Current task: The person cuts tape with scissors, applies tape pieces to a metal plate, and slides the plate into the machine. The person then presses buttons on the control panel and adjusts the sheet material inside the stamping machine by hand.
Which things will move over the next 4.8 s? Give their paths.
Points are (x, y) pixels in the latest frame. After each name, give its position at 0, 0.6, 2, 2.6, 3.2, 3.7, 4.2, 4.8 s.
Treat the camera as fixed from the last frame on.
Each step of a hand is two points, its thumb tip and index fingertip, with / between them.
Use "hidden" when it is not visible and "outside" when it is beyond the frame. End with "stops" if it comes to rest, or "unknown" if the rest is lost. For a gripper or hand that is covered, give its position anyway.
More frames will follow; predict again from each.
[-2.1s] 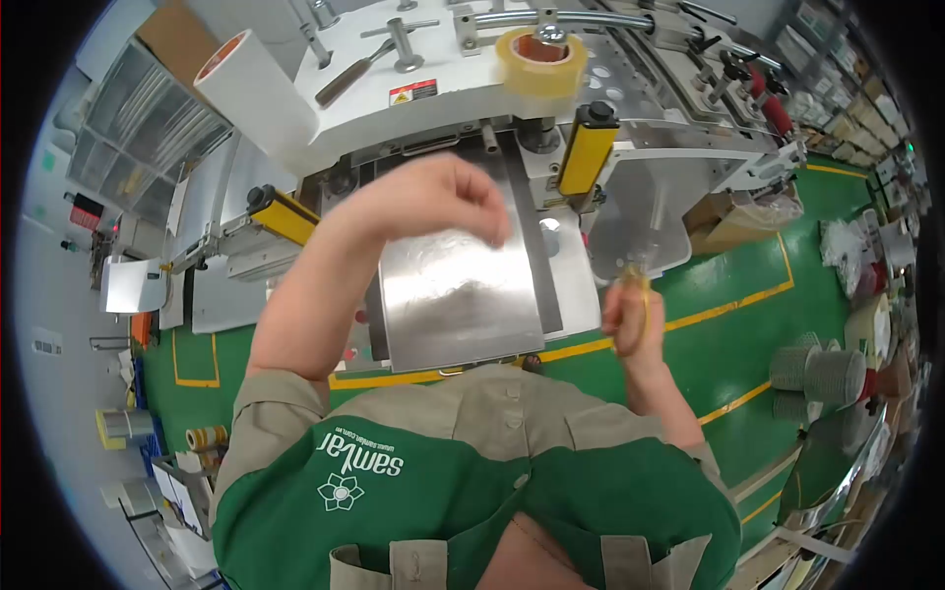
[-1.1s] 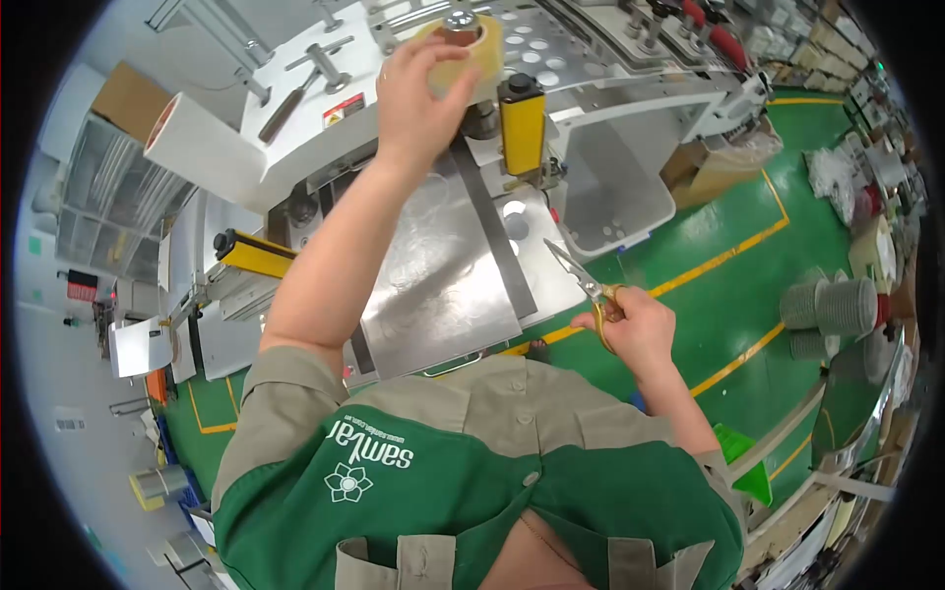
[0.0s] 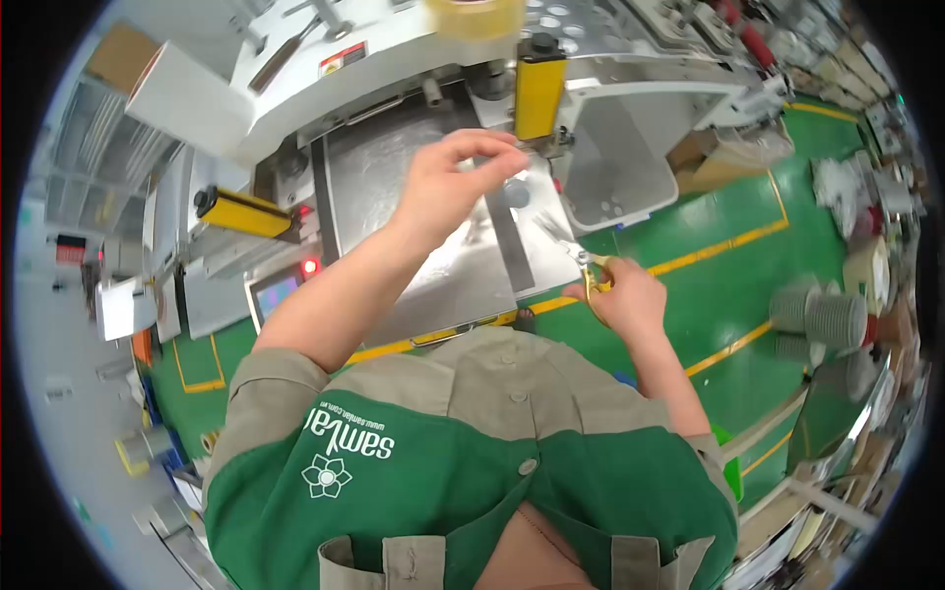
gold-handled scissors: (582, 260) (552, 246) stops
shiny metal plate: (413, 229) (413, 229) (413, 229) (427, 223) (439, 230) stops
piece of clear tape: (524, 153) (388, 249) hidden hidden (422, 252) (421, 173) (379, 146) (364, 140)
left hand: (515, 163)/(515, 161) (383, 267)/(387, 253) (420, 360)/(437, 356) (417, 343)/(433, 344) (414, 187)/(400, 149) (383, 229)/(362, 195) (365, 210)/(353, 185) (357, 164)/(354, 144)
right hand: (568, 293)/(606, 274) (521, 227)/(525, 213) (462, 364)/(463, 360) (467, 371)/(472, 364) (432, 253)/(434, 247) (426, 164)/(430, 166) (375, 137)/(387, 136) (369, 132)/(382, 135)

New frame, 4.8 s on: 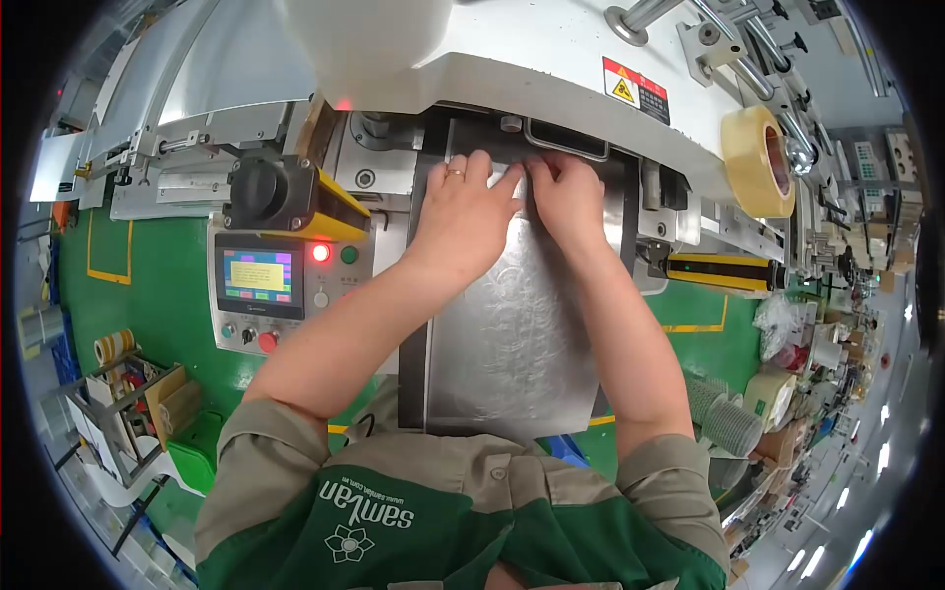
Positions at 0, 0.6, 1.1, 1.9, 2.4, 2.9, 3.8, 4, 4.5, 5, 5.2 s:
shiny metal plate: (514, 288) (514, 288) (505, 282) (505, 130) (504, 99) hidden hidden hidden hidden hidden hidden
left hand: (511, 202)/(515, 168) (479, 129)/(488, 136) (446, 100)/(460, 90) (375, 331)/(389, 314) (218, 186)/(215, 162) (259, 66)/(252, 64) (231, 68)/(223, 70) (230, 66)/(219, 65) (237, 78)/(224, 70) (211, 95)/(199, 84) (211, 99)/(198, 86)
right hand: (533, 158)/(535, 164) (530, 461)/(527, 467) (510, 428)/(499, 424) (535, 197)/(519, 216) (529, 160)/(522, 166) (618, 364)/(633, 358) (624, 337)/(613, 326) (622, 338)/(606, 345) (622, 339)/(612, 334) (623, 335)/(603, 345) (623, 338)/(611, 334)

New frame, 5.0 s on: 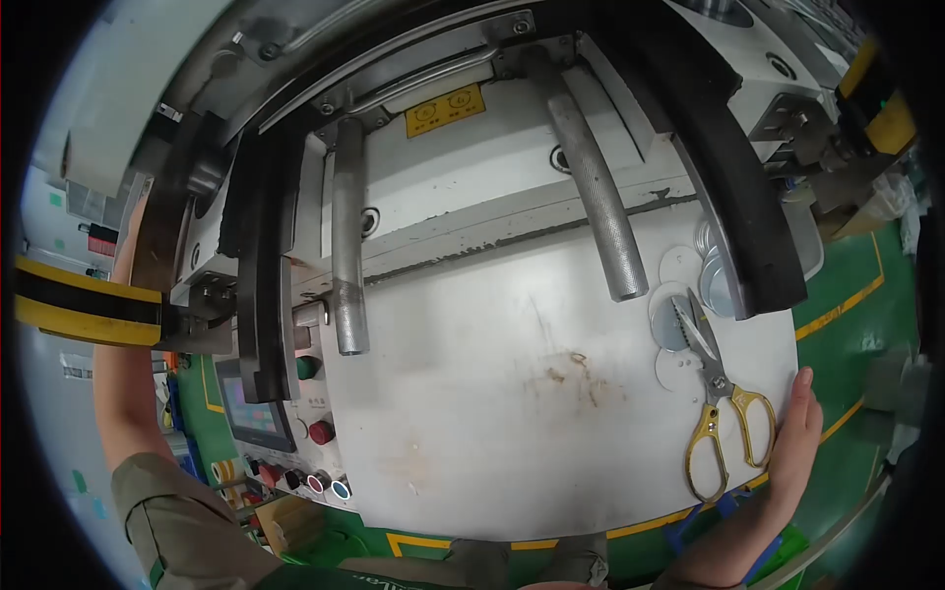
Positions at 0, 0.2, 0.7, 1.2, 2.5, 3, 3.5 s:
left hand: (177, 232)/(174, 226) (176, 235)/(172, 228) (193, 163)/(200, 159) (119, 353)/(128, 331) unknown
right hand: (809, 369)/(778, 400) (810, 375)/(786, 371) (821, 368)/(800, 378) (916, 276)/(916, 253) unknown

